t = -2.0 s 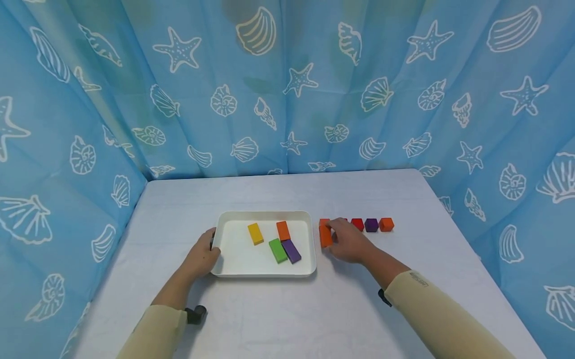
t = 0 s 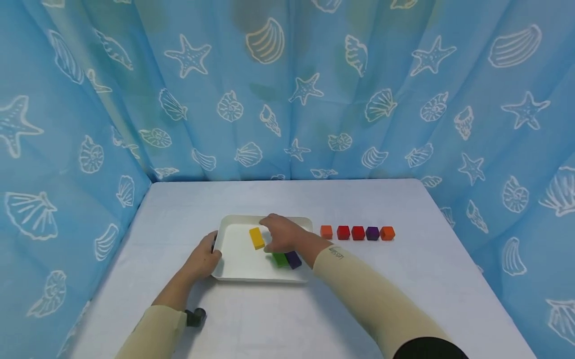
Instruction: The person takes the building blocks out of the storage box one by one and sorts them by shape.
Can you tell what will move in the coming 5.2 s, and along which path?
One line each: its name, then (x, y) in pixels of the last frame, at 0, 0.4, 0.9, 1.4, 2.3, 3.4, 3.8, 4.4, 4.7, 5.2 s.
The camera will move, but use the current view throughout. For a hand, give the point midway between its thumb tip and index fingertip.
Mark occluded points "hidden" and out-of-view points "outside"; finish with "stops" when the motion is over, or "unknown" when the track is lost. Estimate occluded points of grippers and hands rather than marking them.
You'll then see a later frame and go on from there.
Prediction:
yellow rectangular block: (257, 237) (256, 237) (255, 240) (260, 237) (280, 228) (328, 233) (346, 249) (349, 256) stops
right hand: (268, 233) (264, 234) (263, 240) (268, 239) (283, 229) (328, 236) (345, 251) (348, 257) (342, 249) (300, 240)

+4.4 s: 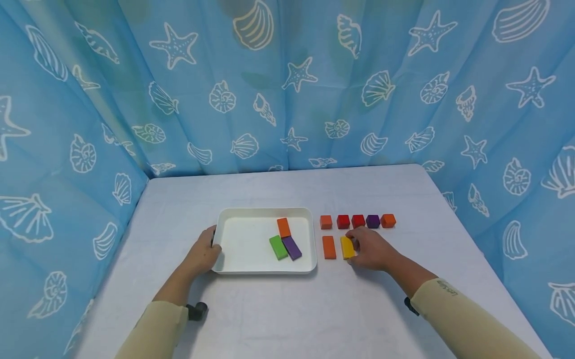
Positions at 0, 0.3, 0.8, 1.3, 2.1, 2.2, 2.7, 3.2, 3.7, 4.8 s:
green rectangular block: (279, 247) (279, 247) (279, 247) (277, 247) (281, 241) (286, 238) (324, 223) (363, 236) (365, 247) (364, 251)
right hand: (348, 247) (341, 239) (298, 232) (280, 244) (286, 240) (291, 238) (326, 223) (361, 237) (365, 247) (353, 238)

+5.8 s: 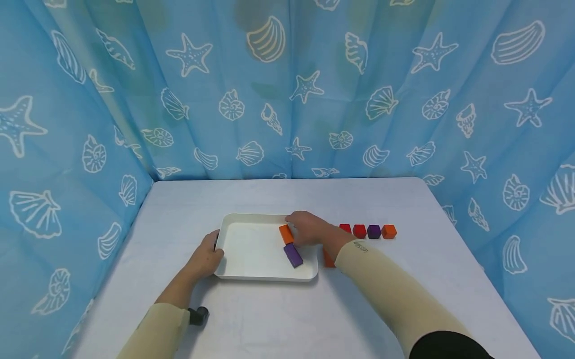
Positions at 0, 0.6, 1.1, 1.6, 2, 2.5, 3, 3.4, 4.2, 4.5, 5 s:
orange rectangular block: (286, 234) (286, 235) (293, 230) (320, 224) (354, 232) (384, 251) (383, 254) stops
right hand: (294, 232) (293, 238) (297, 231) (322, 227) (354, 235) (383, 252) (382, 254) (382, 254) (317, 233) (297, 250) (297, 256)

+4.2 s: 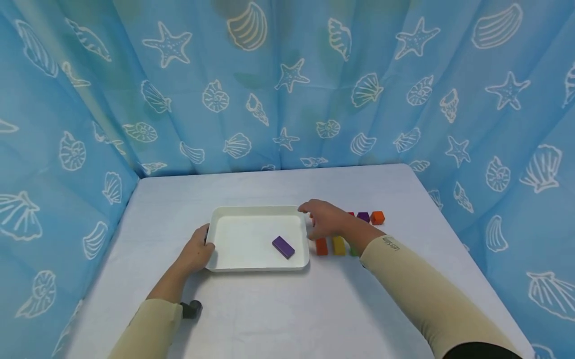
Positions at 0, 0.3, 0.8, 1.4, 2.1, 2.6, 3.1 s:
purple rectangular block: (283, 247) (283, 247) (283, 247) (294, 232) (338, 223) (376, 231) (382, 236)
right hand: (306, 224) (288, 241) (288, 247) (297, 232) (340, 225) (374, 232) (381, 236)

